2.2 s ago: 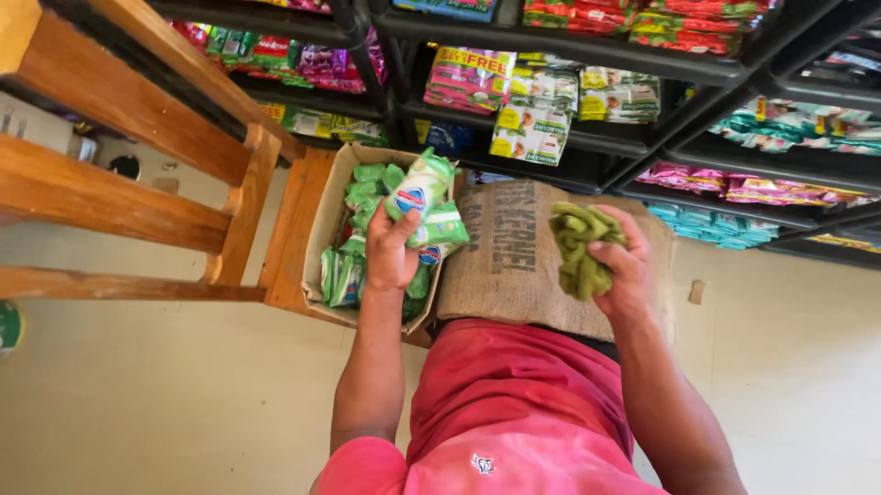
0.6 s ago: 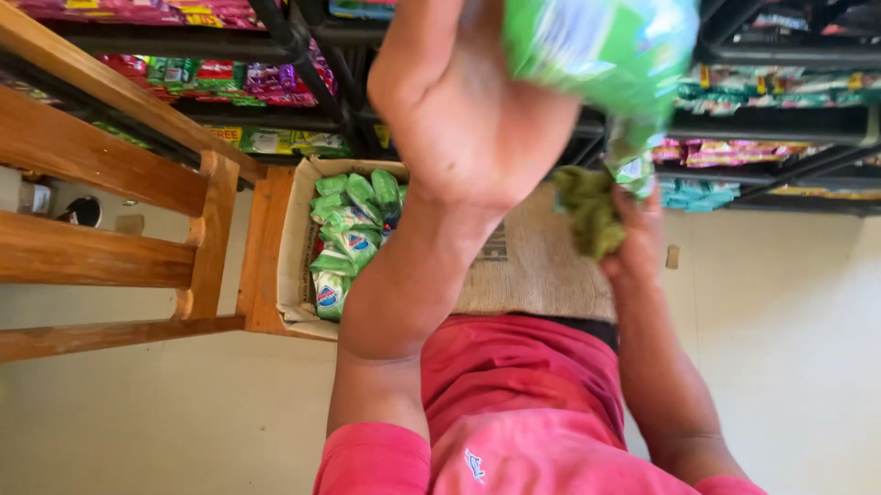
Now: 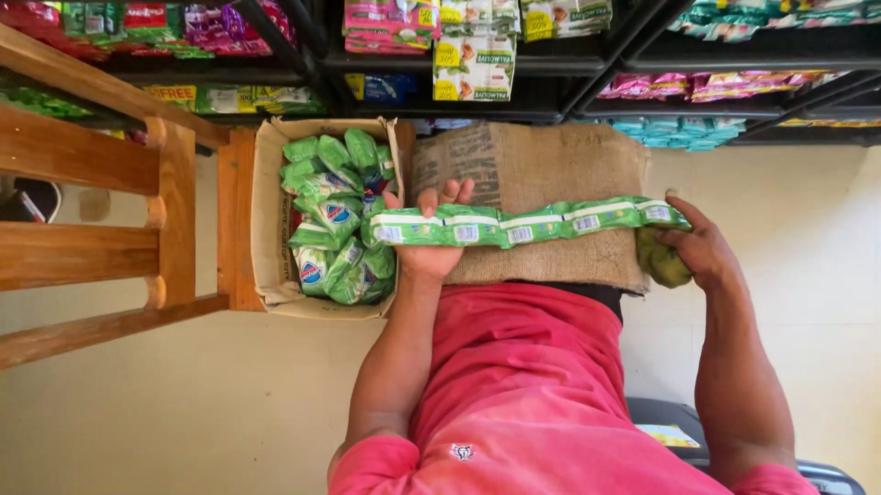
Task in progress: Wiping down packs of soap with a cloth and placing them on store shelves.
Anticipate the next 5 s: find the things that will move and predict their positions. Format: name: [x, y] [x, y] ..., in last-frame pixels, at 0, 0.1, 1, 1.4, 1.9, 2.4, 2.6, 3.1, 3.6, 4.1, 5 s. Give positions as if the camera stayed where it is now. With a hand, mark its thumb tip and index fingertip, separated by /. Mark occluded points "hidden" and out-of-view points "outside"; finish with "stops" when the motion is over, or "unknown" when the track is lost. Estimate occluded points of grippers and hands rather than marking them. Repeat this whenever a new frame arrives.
strip of green soap packs: [530, 224] [507, 225] [518, 216] [505, 220] [503, 213] [497, 216] [501, 215] [493, 215] [501, 220] [501, 208] [524, 219]
olive green cloth: [662, 256] [666, 263] [448, 234] [427, 234] [425, 237] [412, 245] [463, 225] [405, 256] [408, 244] [432, 231] [500, 238]
left hand: [385, 194]/[420, 221] [381, 195]/[410, 224] [414, 183]/[447, 172] [366, 206]/[427, 181] [347, 220]/[415, 179] [380, 228]/[411, 186] [377, 231]/[402, 188] [373, 222]/[402, 175] [373, 211]/[429, 177] [357, 204]/[417, 170] [452, 230]/[469, 213]
right hand: [667, 238]/[667, 200] [676, 252]/[687, 207] [434, 243]/[436, 212] [420, 239]/[416, 214] [422, 243]/[411, 223] [412, 251]/[399, 228] [463, 226]/[455, 206] [413, 271]/[401, 249] [413, 254]/[401, 232] [430, 245]/[424, 219] [507, 226]/[510, 200]

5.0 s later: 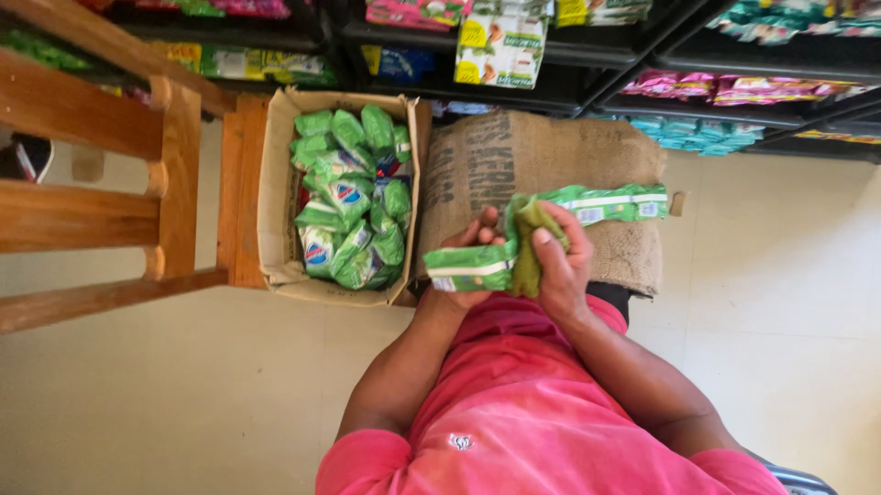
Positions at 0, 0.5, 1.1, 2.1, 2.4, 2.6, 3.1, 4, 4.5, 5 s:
strip of green soap packs: [551, 220] [529, 223] [564, 210] [529, 214] [541, 205] [553, 221] [552, 219] [536, 220] [537, 217] [536, 227]
olive green cloth: [530, 241] [485, 252] [525, 217] [531, 210] [536, 213] [581, 209] [536, 240] [549, 211] [530, 226] [554, 218]
left hand: [473, 225]/[494, 209] [497, 243]/[497, 213] [478, 228]/[508, 220] [456, 222]/[504, 204] [476, 229]/[515, 186] [462, 211]/[524, 196] [480, 202]/[530, 192] [461, 193]/[530, 197] [466, 184]/[536, 196] [452, 191]/[534, 194]
right hand: [539, 229]/[544, 201] [479, 252]/[479, 227] [519, 227]/[517, 201] [524, 222]/[528, 198] [538, 219]/[535, 195] [579, 203]/[583, 181] [530, 244]/[533, 221] [541, 216]/[538, 195] [528, 237]/[524, 212] [551, 226]/[553, 202]

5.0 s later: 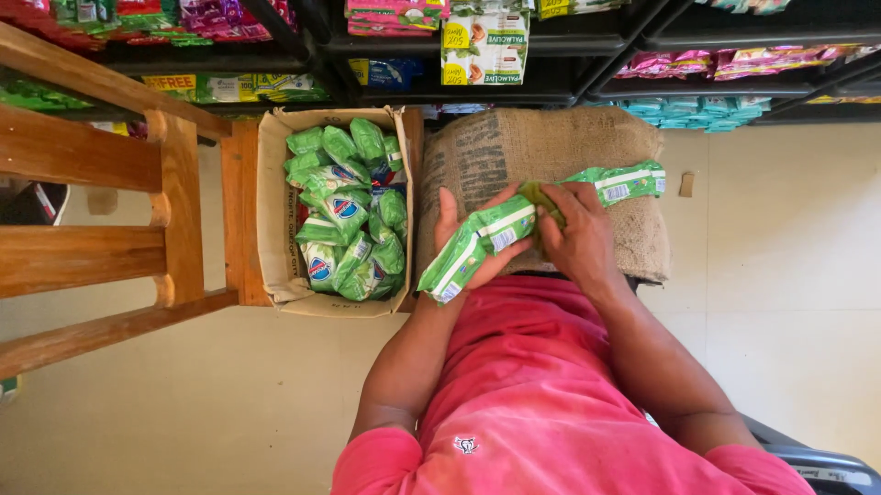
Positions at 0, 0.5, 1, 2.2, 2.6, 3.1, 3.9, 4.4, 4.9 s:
strip of green soap packs: [526, 213] [530, 211] [576, 226] [610, 227] [635, 230] [612, 206] [626, 189] [645, 185] [643, 196]
olive green cloth: [542, 202] [613, 244] [646, 245] [699, 234] [684, 242] [621, 243] [584, 227] [612, 197] [605, 206]
left hand: [438, 187]/[520, 181] [432, 191]/[516, 182] [486, 193]/[564, 203] [558, 201]/[604, 212] [560, 244]/[592, 230] [551, 232]/[586, 196] [564, 216]/[582, 190] [565, 218]/[574, 195] [544, 198]/[579, 194]
right hand: [540, 211]/[540, 187] [600, 241]/[612, 194] [652, 237]/[651, 194] [701, 215]/[711, 196] [684, 225]/[692, 208] [624, 217]/[625, 207] [581, 233]/[586, 213] [610, 205]/[620, 187] [596, 217]/[603, 202]

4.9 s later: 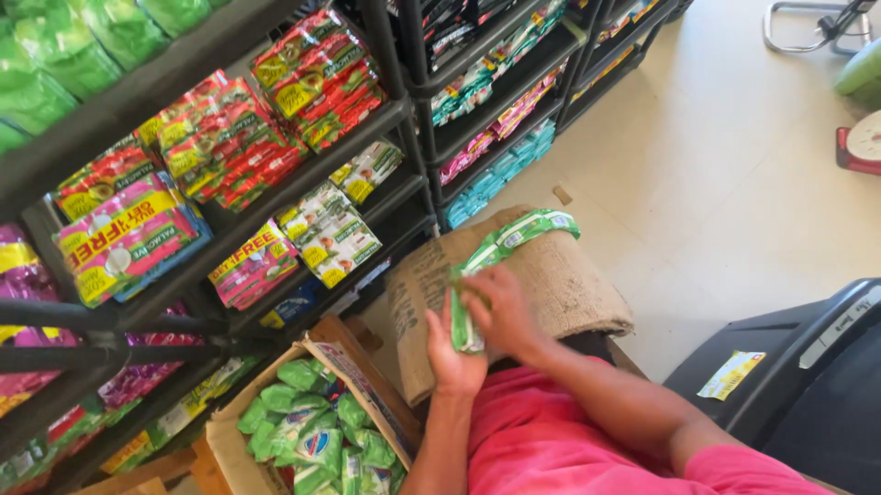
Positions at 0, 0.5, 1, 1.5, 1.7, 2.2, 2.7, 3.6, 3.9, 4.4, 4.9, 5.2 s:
strip of green soap packs: [486, 253] [482, 262] [486, 270] [486, 289] [492, 288] [487, 297] [486, 294] [496, 299] [507, 292] [513, 301] [506, 309] [501, 316]
olive green cloth: [464, 285] [452, 326] [473, 301] [462, 347] [469, 344] [489, 297] [493, 284] [535, 294] [545, 294] [552, 314] [543, 331] [533, 334]
left hand: [424, 310]/[448, 284] [407, 317]/[443, 289] [429, 323]/[455, 316] [439, 321]/[469, 331] [446, 330]/[469, 328] [469, 341]/[481, 315] [470, 342]/[480, 315] [476, 351]/[489, 316] [458, 346]/[491, 312] [463, 362]/[505, 327] [474, 288]/[502, 303] [451, 299]/[487, 273]
right hand: [464, 296]/[460, 282] [453, 332]/[441, 318] [470, 304]/[464, 291] [461, 352]/[451, 342] [465, 346]/[459, 331] [487, 295]/[485, 286] [487, 283]/[483, 273] [525, 267]/[504, 262] [536, 267]/[519, 261] [546, 278]/[535, 265] [541, 297]/[531, 282] [525, 313]/[519, 295]

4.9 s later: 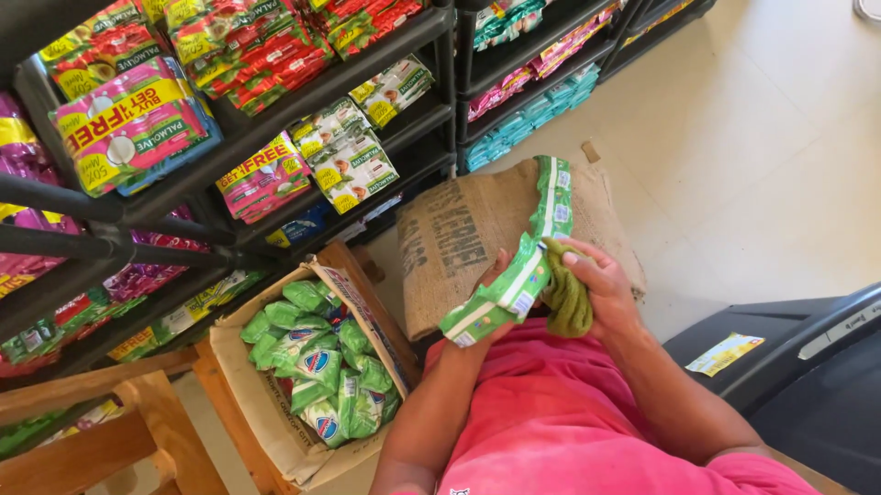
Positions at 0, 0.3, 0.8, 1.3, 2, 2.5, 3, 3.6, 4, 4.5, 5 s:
strip of green soap packs: [531, 264] [523, 270] [518, 268] [513, 266] [502, 275] [514, 273] [507, 280] [509, 283] [514, 279] [496, 276] [501, 286]
olive green cloth: [566, 292] [555, 293] [495, 292] [488, 306] [515, 244] [549, 266] [506, 303] [550, 260] [569, 270] [564, 292] [544, 307]
left hand: [501, 238]/[528, 256] [475, 246]/[514, 224] [460, 256]/[522, 232] [452, 263]/[516, 237] [443, 277]/[499, 257] [472, 262]/[516, 261] [472, 272]/[508, 280] [486, 304]/[515, 271] [466, 290]/[511, 274] [445, 270]/[492, 247] [451, 266]/[471, 251]
right hand: [571, 256]/[562, 240] [551, 270]/[547, 252] [494, 303]/[489, 287] [485, 311]/[480, 297] [513, 244]/[512, 230] [533, 246]/[528, 237] [496, 295]/[493, 282] [544, 228]/[532, 226] [562, 237]/[543, 224] [566, 260]/[550, 236] [543, 276]/[528, 258]

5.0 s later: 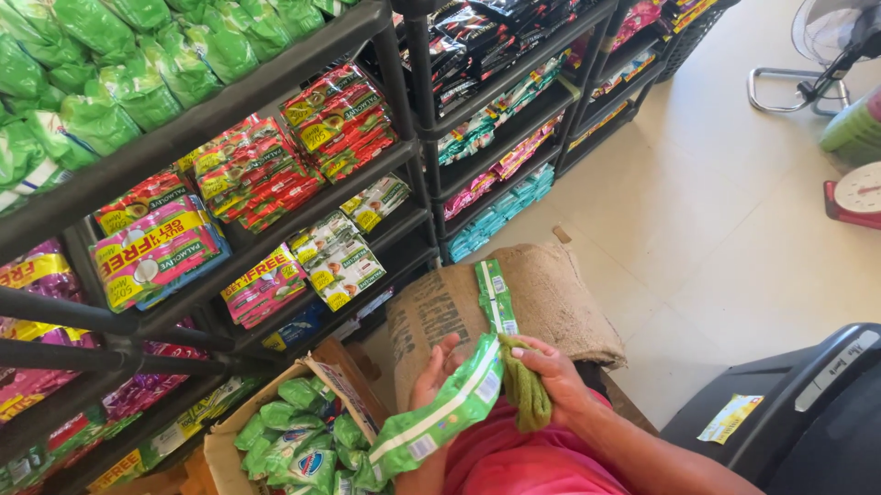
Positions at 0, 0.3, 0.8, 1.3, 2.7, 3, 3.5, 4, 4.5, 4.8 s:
strip of green soap packs: [482, 368] [489, 374] [476, 368] [472, 373] [493, 368] [497, 374] [473, 388] [487, 384] [506, 371] [491, 370]
olive green cloth: [524, 385] [531, 378] [452, 403] [458, 393] [529, 355] [531, 363] [502, 373] [515, 356] [532, 332] [520, 335]
left hand: [434, 353]/[451, 338] [452, 350]/[497, 329] [422, 369]/[478, 339] [421, 365]/[475, 337] [449, 342]/[487, 320] [472, 347]/[488, 329] [462, 346]/[485, 332] [470, 337]/[520, 307] [499, 316]/[545, 292] [476, 318]/[523, 291]
right hand: [519, 355]/[504, 339] [523, 358]/[515, 340] [447, 426]/[452, 395] [457, 402]/[453, 389] [520, 327]/[508, 322] [521, 338]/[510, 331] [492, 367]/[487, 356] [508, 361]/[504, 343] [528, 337]/[529, 318] [516, 340]/[517, 329]

